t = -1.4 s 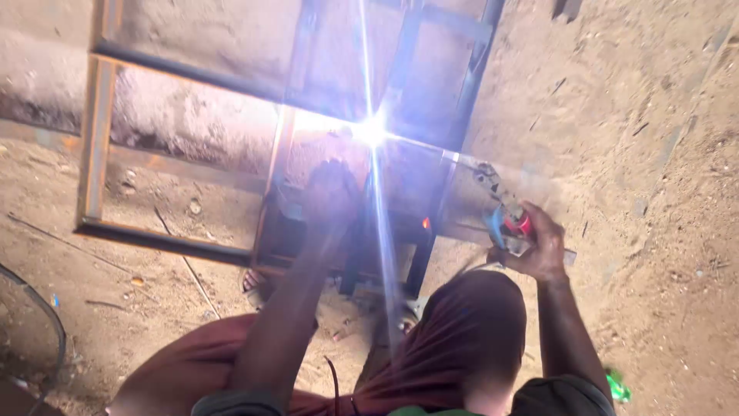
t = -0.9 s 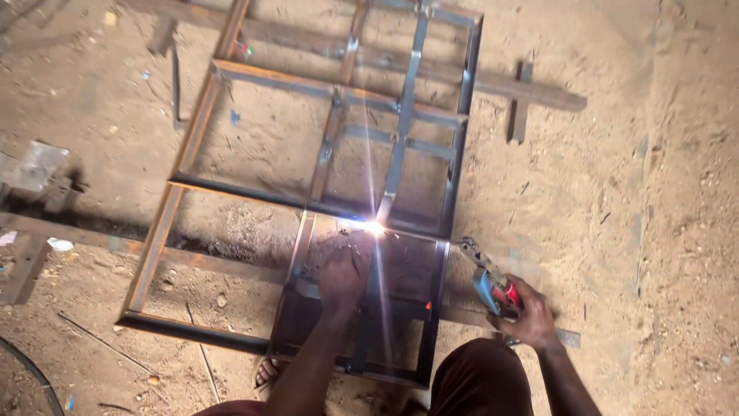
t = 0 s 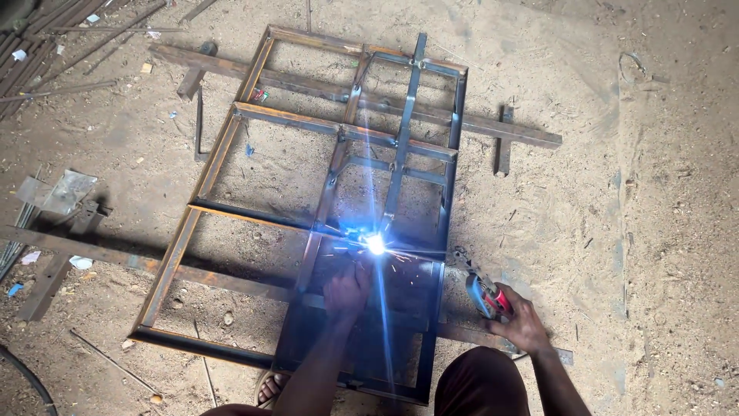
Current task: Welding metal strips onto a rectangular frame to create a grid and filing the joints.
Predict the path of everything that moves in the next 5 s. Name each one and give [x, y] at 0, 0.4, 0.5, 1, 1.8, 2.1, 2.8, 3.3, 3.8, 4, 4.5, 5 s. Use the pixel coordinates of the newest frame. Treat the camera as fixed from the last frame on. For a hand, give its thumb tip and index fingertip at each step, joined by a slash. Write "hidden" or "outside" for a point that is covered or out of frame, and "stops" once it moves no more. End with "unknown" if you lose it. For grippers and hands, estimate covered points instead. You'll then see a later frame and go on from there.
red and blue welding electrode holder: [485, 291] [483, 292] [481, 292] [482, 292] [522, 303] [501, 311] [478, 303] [482, 295] [481, 296] [482, 296] [549, 295] [558, 296]
right hand: [478, 324]/[495, 288] [484, 328]/[496, 286] [483, 328]/[495, 286] [480, 327]/[494, 287] [505, 336]/[515, 301] [493, 340]/[505, 301] [505, 315]/[492, 289] [476, 325]/[491, 287] [477, 326]/[488, 287] [476, 325]/[489, 287] [511, 316]/[529, 294] [519, 300]/[560, 307]

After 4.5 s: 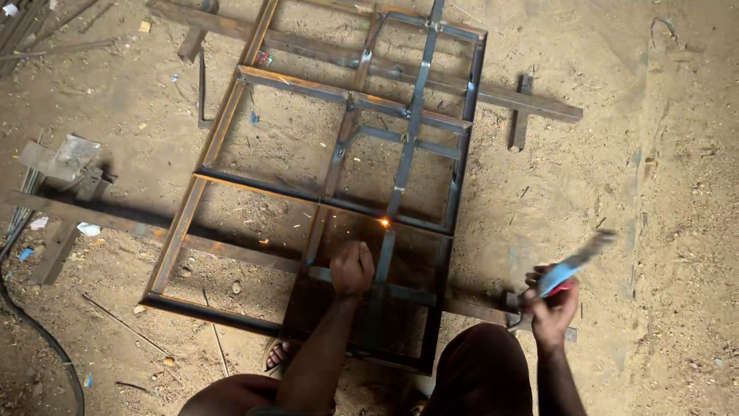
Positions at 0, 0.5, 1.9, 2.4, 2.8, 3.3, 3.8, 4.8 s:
red and blue welding electrode holder: [562, 275] [570, 276] outside outside outside outside outside [64, 24]
right hand: [522, 294]/[541, 273] [529, 279]/[571, 286] outside outside outside outside outside [28, 18]/[65, 48]

